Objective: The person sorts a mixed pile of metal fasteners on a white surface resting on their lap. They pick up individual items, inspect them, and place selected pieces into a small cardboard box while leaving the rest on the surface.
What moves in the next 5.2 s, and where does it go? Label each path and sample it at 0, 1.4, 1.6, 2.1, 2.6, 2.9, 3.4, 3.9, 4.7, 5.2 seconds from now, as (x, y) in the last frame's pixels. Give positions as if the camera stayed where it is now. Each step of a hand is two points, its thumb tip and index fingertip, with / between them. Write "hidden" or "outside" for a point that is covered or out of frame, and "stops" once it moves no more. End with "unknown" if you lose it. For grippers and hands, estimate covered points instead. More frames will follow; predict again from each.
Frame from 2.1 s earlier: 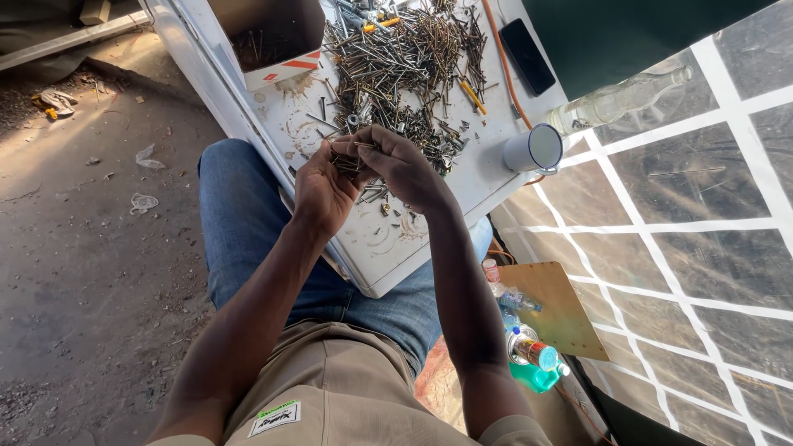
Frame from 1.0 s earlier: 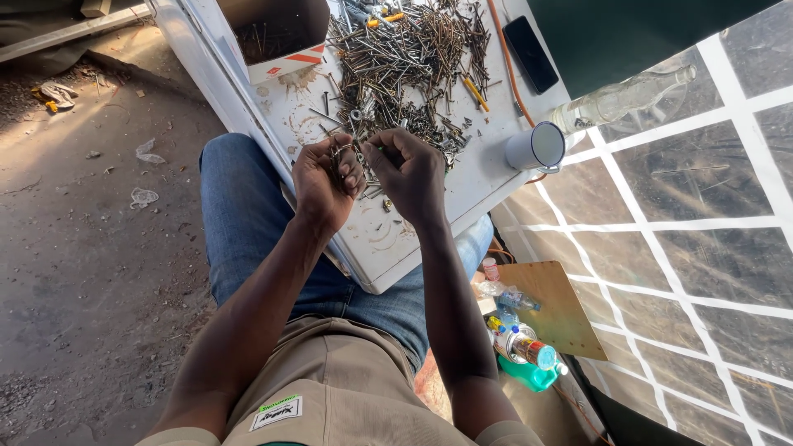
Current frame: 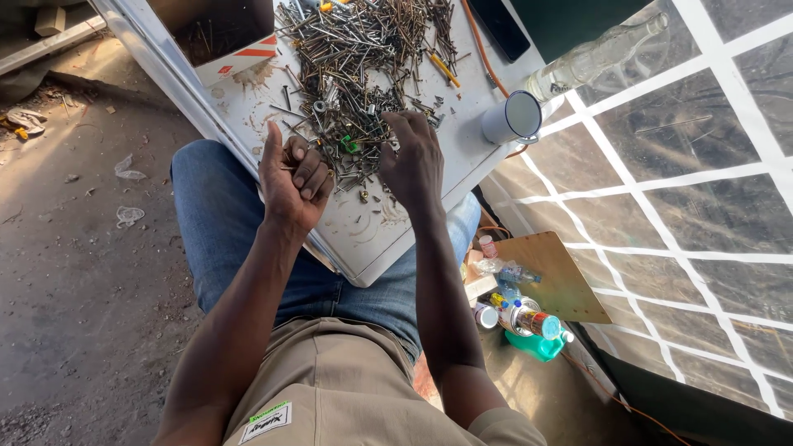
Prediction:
bunch of rusty nails: (294, 161) (307, 164) (309, 165) (309, 164) (314, 163) (306, 161) (304, 162) (302, 156) (300, 174) (320, 181)
single thin nail: hidden (386, 113) (389, 117) (386, 126) (318, 145) (307, 165) (310, 172) hidden hidden hidden
left hand: (266, 128)/(298, 158) (282, 127)/(311, 144) (284, 129)/(313, 145) (286, 128)/(312, 145) (283, 128)/(317, 142) (276, 128)/(309, 141) (275, 127)/(310, 143) (276, 129)/(313, 142) (263, 137)/(296, 164) (287, 144)/(326, 158)
right hand: (386, 146)/(384, 119) (375, 123)/(376, 123) (380, 123)/(382, 122) (383, 131)/(390, 126) (325, 158)/(332, 142) (321, 167)/(325, 153) (317, 174)/(320, 157) (309, 152)/(308, 148) (336, 204)/(336, 197) (332, 188)/(341, 181)

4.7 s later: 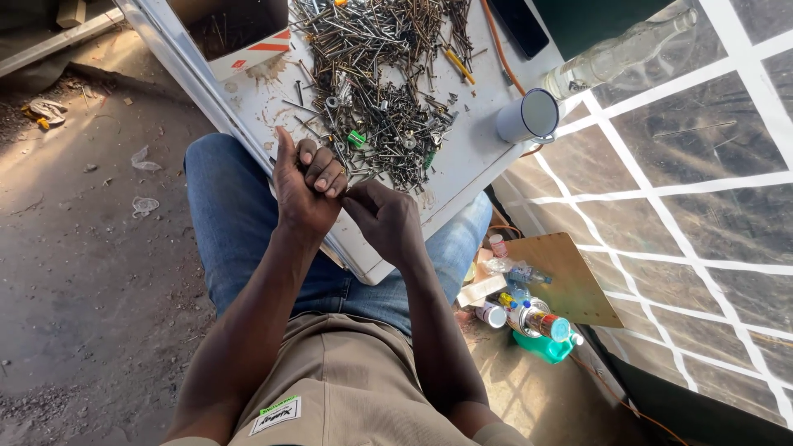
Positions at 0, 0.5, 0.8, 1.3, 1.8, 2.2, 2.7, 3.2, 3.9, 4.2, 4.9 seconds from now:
bunch of rusty nails: (310, 171) (329, 179) (325, 179) (331, 181) (331, 178) (327, 185) (301, 176) (297, 171) (299, 161) (298, 166) (301, 168)
left hand: (273, 133)/(305, 161) (297, 141)/(335, 155) (291, 138)/(323, 166) (293, 137)/(323, 163) (295, 140)/(334, 159) (298, 144)/(330, 174) (262, 137)/(290, 171) (261, 133)/(290, 167) (254, 130)/(303, 141) (264, 129)/(296, 157) (270, 130)/(301, 155)
right hand: (345, 202)/(345, 195) (341, 186)/(350, 180) (353, 202)/(354, 198) (351, 206)/(357, 206) (358, 187)/(362, 187) (341, 198)/(343, 194) (352, 159)/(350, 150) (339, 122)/(337, 115) (307, 135)/(312, 134) (342, 86)/(352, 61) (390, 80)/(387, 74)

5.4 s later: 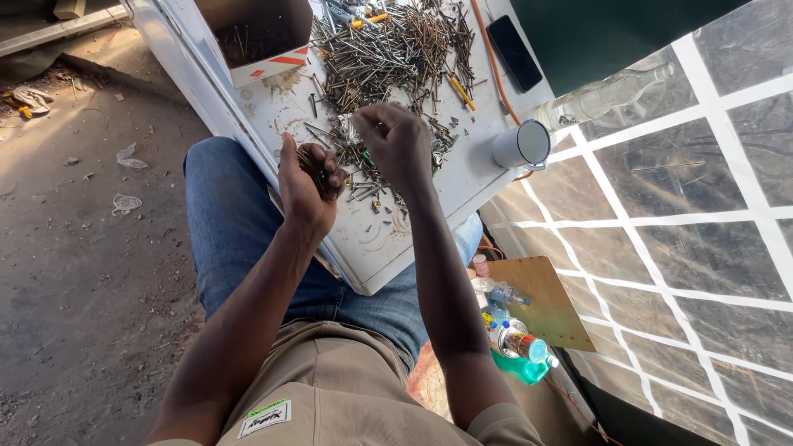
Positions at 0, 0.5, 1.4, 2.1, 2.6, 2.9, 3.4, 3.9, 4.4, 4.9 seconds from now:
left hand: (284, 135)/(320, 157) (281, 136)/(313, 166) (283, 136)/(316, 165) (283, 139)/(314, 168) (285, 138)/(315, 167) (283, 140)/(328, 143) (287, 137)/(323, 147) outside/(301, 28) (329, 8)/(307, 19) (357, 103)/(350, 87)
right hand: (355, 116)/(355, 115) (357, 124)/(359, 120) (361, 135)/(365, 126) (373, 120)/(377, 117) (399, 112)/(404, 113) (379, 121)/(386, 120) (313, 154)/(318, 146) (352, 189)/(354, 198) (363, 193)/(367, 206) (368, 194)/(370, 206)

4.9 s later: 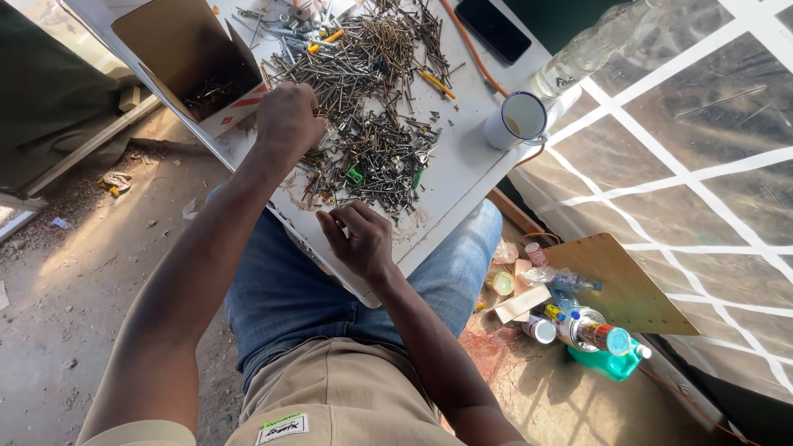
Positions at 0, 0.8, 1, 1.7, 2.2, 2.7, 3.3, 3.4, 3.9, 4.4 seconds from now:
small bunch of dark nails: hidden hidden hidden hidden hidden hidden (355, 121) (358, 126) (373, 134) (388, 123)
left hand: (325, 123)/(314, 110) (324, 108)/(323, 93) (305, 100)/(311, 88) (275, 178)/(288, 187) (271, 180)/(278, 192) (271, 187)/(278, 199) (276, 183)/(286, 194) stops
right hand: (320, 214)/(330, 224) (326, 206)/(335, 220) (324, 206)/(333, 220) (322, 100)/(311, 103) (328, 118)/(307, 92) (326, 106)/(315, 104) (351, 104)/(344, 106) (356, 102)/(347, 106) (375, 110)/(363, 110) (414, 73)/(395, 101)

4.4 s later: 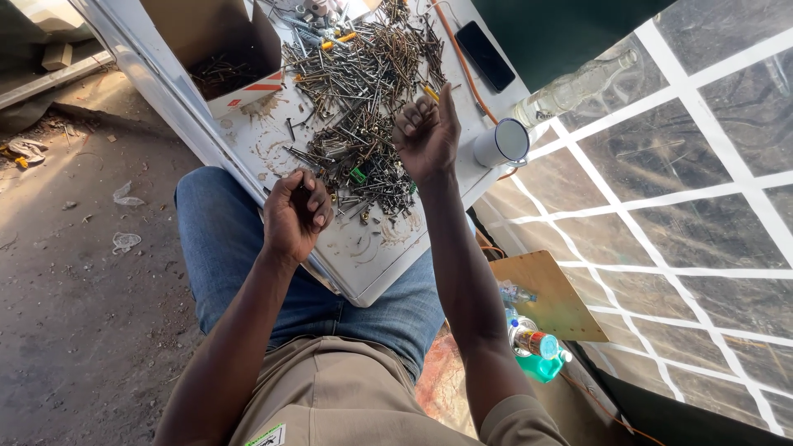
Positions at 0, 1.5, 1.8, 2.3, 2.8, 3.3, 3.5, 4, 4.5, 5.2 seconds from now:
right hand: (448, 87)/(426, 110) (374, 139)/(378, 136) (388, 122)/(399, 126) (366, 133)/(374, 137) (382, 101)/(382, 116) (368, 105)/(370, 104) (381, 108)/(383, 108) (378, 123)/(381, 130) (370, 161)/(373, 153) (383, 142)/(385, 149)

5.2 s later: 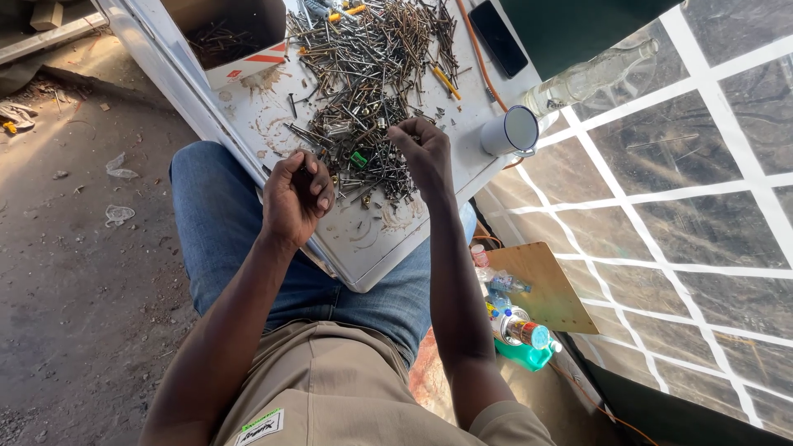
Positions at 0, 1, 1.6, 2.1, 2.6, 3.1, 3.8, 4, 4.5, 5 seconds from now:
small open cardboard box with red stripes: (228, 35) (228, 35) (228, 35) (228, 35) (228, 35) (228, 35) (232, 13) (218, 3) (231, 14) (231, 14)
small bunch of dark nails: hidden (355, 195) (360, 194) (336, 182) hidden hidden hidden hidden hidden hidden
left hand: (300, 158)/(311, 170) (369, 206)/(387, 180) (355, 191)/(357, 180) (266, 119)/(280, 139) (263, 111)/(266, 135) (268, 117)/(270, 139) (276, 111)/(276, 134) (275, 109)/(276, 132) (285, 115)/(289, 133) (295, 116)/(299, 131)
right hand: (390, 128)/(392, 135) (359, 173)/(354, 182) (377, 169)/(346, 153) (341, 146)/(319, 162) (238, 29)/(201, 7) outside (284, 30)/(292, 49) (273, 20)/(280, 14) (403, 146)/(411, 136) (337, 125)/(379, 101)

